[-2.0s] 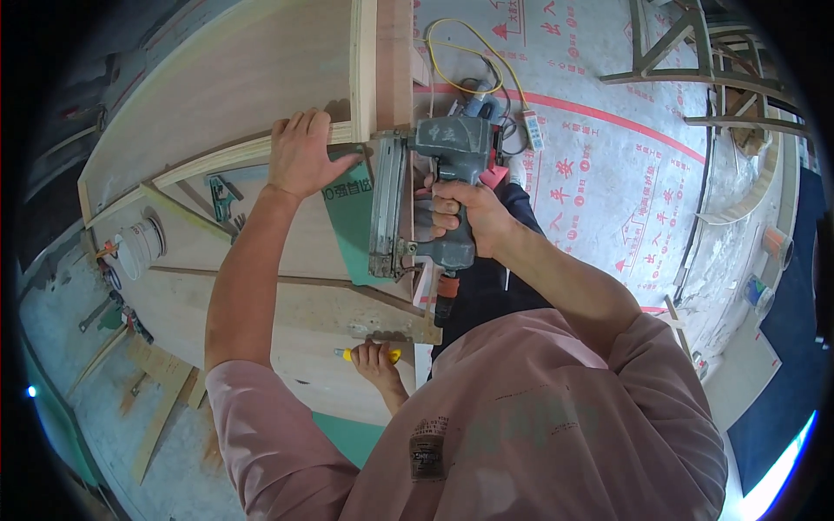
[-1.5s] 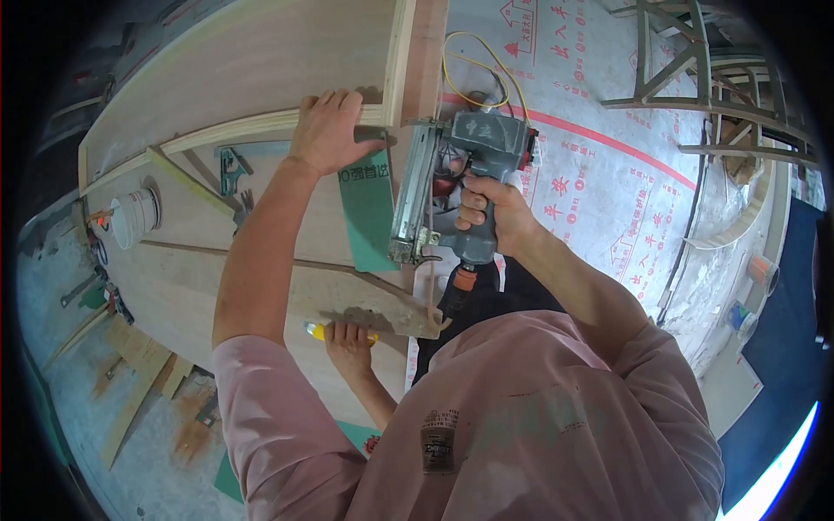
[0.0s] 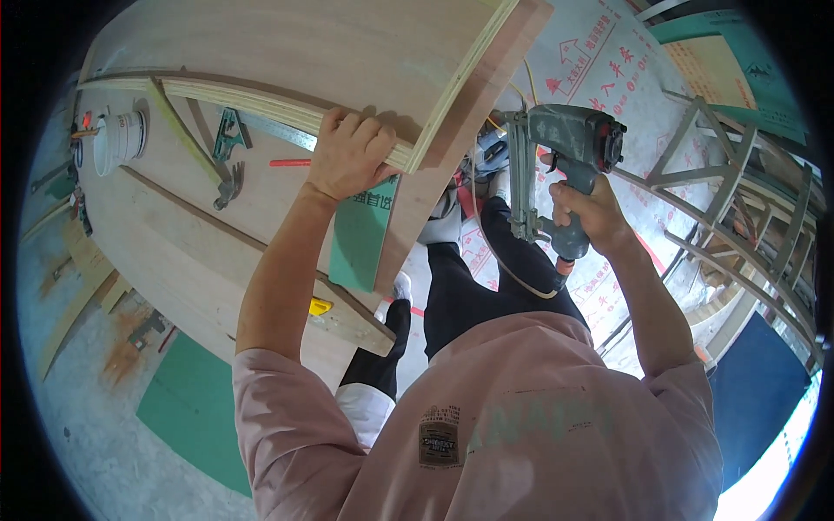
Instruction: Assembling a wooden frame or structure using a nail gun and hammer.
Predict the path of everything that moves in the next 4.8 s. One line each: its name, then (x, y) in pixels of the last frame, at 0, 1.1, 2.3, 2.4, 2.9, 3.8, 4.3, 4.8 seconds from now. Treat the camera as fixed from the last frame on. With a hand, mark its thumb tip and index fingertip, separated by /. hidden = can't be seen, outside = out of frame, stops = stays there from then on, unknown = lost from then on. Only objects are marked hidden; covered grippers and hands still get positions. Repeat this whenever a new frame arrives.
grey pneumatic nail gun: (563, 159) (521, 198) (382, 7) (380, 4) (391, 19) stops
claw hammer with yellow-green handle: (193, 147) (193, 147) (193, 147) (193, 147) (193, 147) (162, 123) (519, 147) (521, 173)
left hand: (397, 169)/(390, 131) (390, 158)/(391, 133) (422, 159)/(417, 119) (426, 159)/(423, 119) (445, 172)/(444, 146) (432, 168)/(425, 157) (415, 160)/(393, 116) (415, 166)/(392, 124)
right hand: (552, 188)/(542, 164) (510, 229)/(514, 223) (412, 33)/outside (408, 33)/(376, 3) (296, 90)/(270, 89) (156, 94)/(139, 96) (536, 159)/(515, 117) (526, 179)/(501, 130)

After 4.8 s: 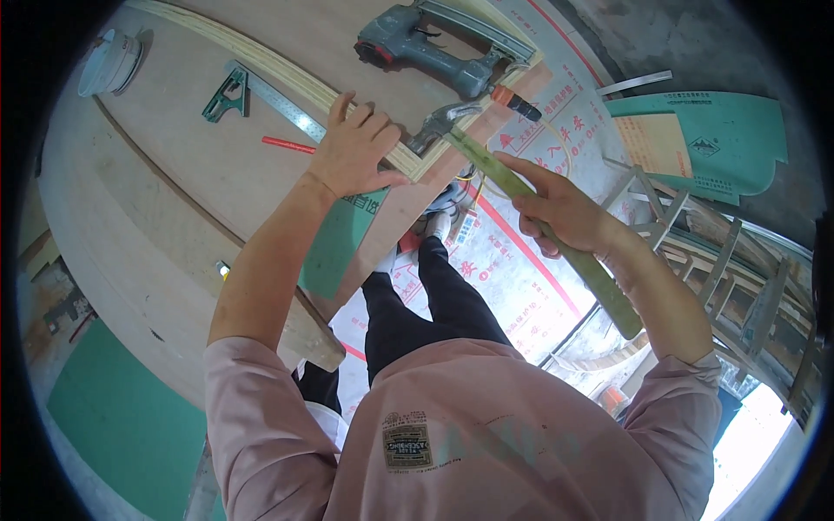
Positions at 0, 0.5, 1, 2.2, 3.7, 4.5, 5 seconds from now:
claw hammer with yellow-green handle: (521, 195) (538, 167) (517, 204) (501, 191) (495, 212) (506, 212) (514, 209)
left hand: (400, 180)/(393, 135) (399, 179)/(391, 136) (400, 180)/(393, 136) (411, 170)/(407, 116) (392, 175)/(389, 128) (386, 186)/(392, 145) (401, 212)/(397, 161)
right hand: (517, 203)/(497, 162) (528, 192)/(519, 143) (515, 221)/(500, 172) (482, 178)/(466, 136) (504, 259)/(510, 216) (505, 258)/(508, 215) (512, 257)/(516, 213)

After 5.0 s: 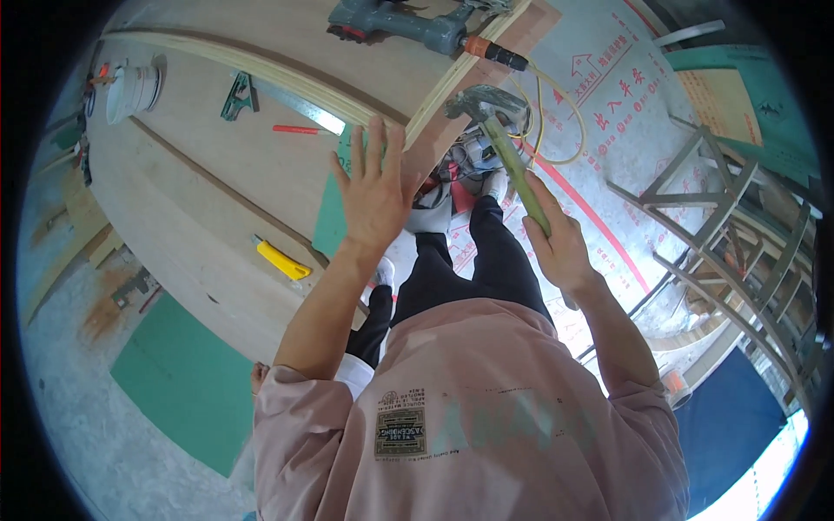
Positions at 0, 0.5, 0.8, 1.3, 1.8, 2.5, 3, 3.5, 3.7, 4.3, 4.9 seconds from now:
grey pneumatic nail gun: (410, 20) (410, 20) (410, 20) (410, 20) (410, 20) (410, 20) (410, 20) (410, 20) (410, 20) outside (609, 164)
claw hammer with yellow-green handle: (515, 169) (509, 140) (489, 139) (475, 126) (502, 119) (546, 149) (502, 154) (419, 179) (313, 203) (284, 188) (276, 194)
left hand: (414, 177)/(398, 128) (473, 175)/(449, 129) (476, 95)/(461, 74) (467, 80)/(463, 72) (474, 81)/(469, 74) (427, 164)/(409, 127) (422, 167)/(407, 131) (397, 177)/(391, 147) (291, 166)/(295, 169) (267, 147)/(244, 151) (415, 136)/(411, 95)
right hand: (529, 222)/(530, 173) (538, 191)/(525, 137) (531, 177)/(504, 129) (540, 167)/(490, 135) (556, 168)/(517, 126) (565, 195)/(556, 142) (541, 194)/(514, 159) (453, 208)/(440, 155) (403, 87)/(402, 67) (434, 24)/outside (583, 204)/(591, 200)

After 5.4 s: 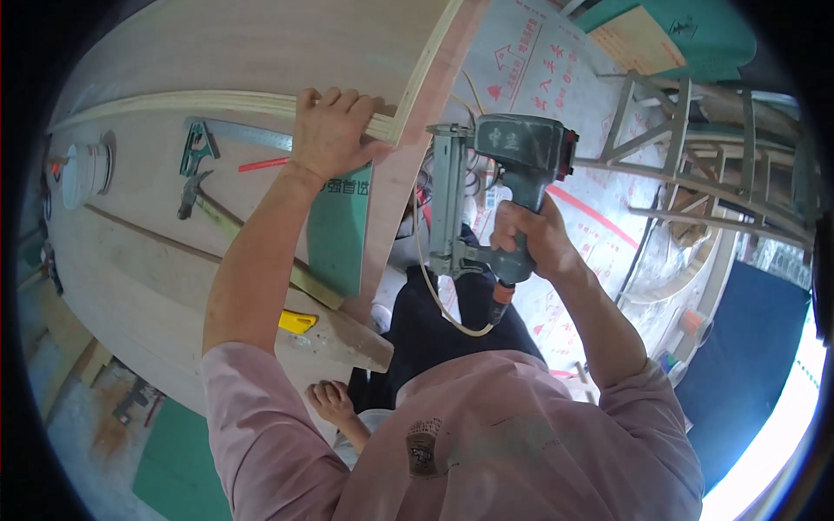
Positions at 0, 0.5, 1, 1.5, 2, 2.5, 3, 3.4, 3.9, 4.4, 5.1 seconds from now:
grey pneumatic nail gun: (502, 180) (452, 200) (454, 207) (458, 205) (448, 202) (444, 206) (462, 206) (445, 200) (447, 198) (448, 194) (453, 190)
left hand: (390, 149)/(367, 111) (374, 147)/(352, 115) (368, 157)/(350, 112) (355, 143)/(353, 104) (357, 144)/(350, 109) (331, 73)/(348, 75) (328, 59)/(348, 68) unknown
right hand: (500, 207)/(502, 208) (448, 214)/(433, 199) (444, 221)/(434, 214) (439, 219)/(426, 205) (427, 222)/(412, 210) (425, 224)/(410, 207) (436, 218)/(426, 206) (427, 215)/(412, 196) (430, 213)/(414, 196) (431, 211)/(416, 195) (432, 212)/(422, 199)

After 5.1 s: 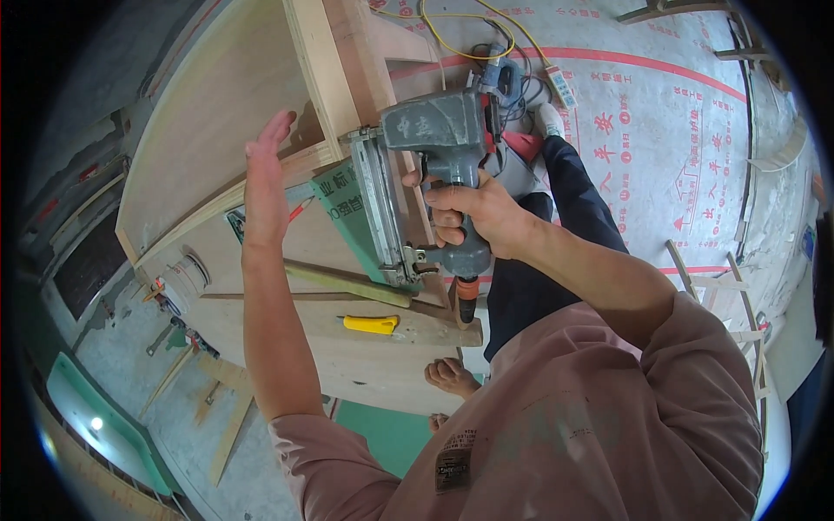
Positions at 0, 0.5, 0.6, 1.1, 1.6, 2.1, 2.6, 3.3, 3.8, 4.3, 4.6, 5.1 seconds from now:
grey pneumatic nail gun: (427, 169) (428, 168) (428, 168) (438, 164) (436, 163) (435, 167) (437, 170) (444, 172) (437, 177) (449, 166) (440, 160) (436, 158)
right hand: (426, 199)/(414, 188) (424, 199)/(415, 189) (424, 199)/(417, 191) (434, 193)/(415, 180) (434, 194)/(420, 185) (432, 197)/(419, 188) (435, 195)/(421, 189) (452, 186)/(430, 182) (443, 194)/(419, 188) (448, 184)/(430, 179) (439, 179)/(424, 174) (437, 182)/(417, 175)

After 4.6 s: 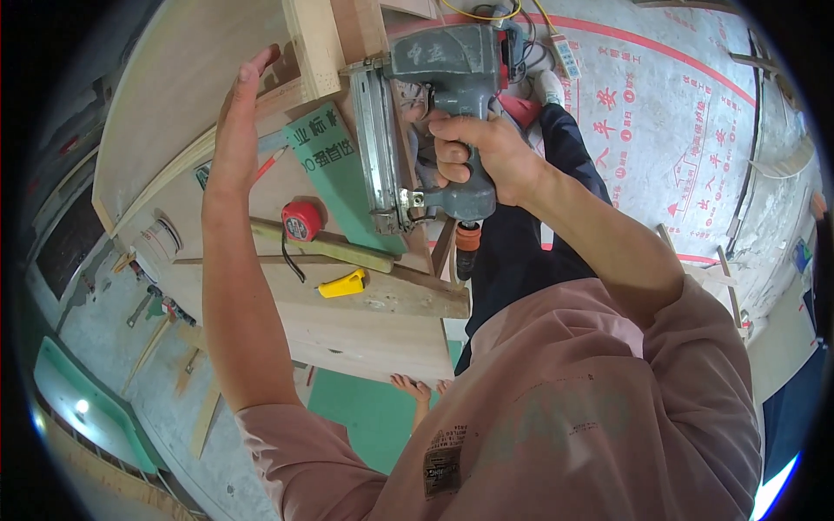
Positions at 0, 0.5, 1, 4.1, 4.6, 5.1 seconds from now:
right hand: (433, 129)/(415, 122) (431, 130)/(407, 122) (446, 139)/(430, 131) (433, 125)/(407, 116) (437, 126)/(413, 118) (442, 148)/(418, 134)

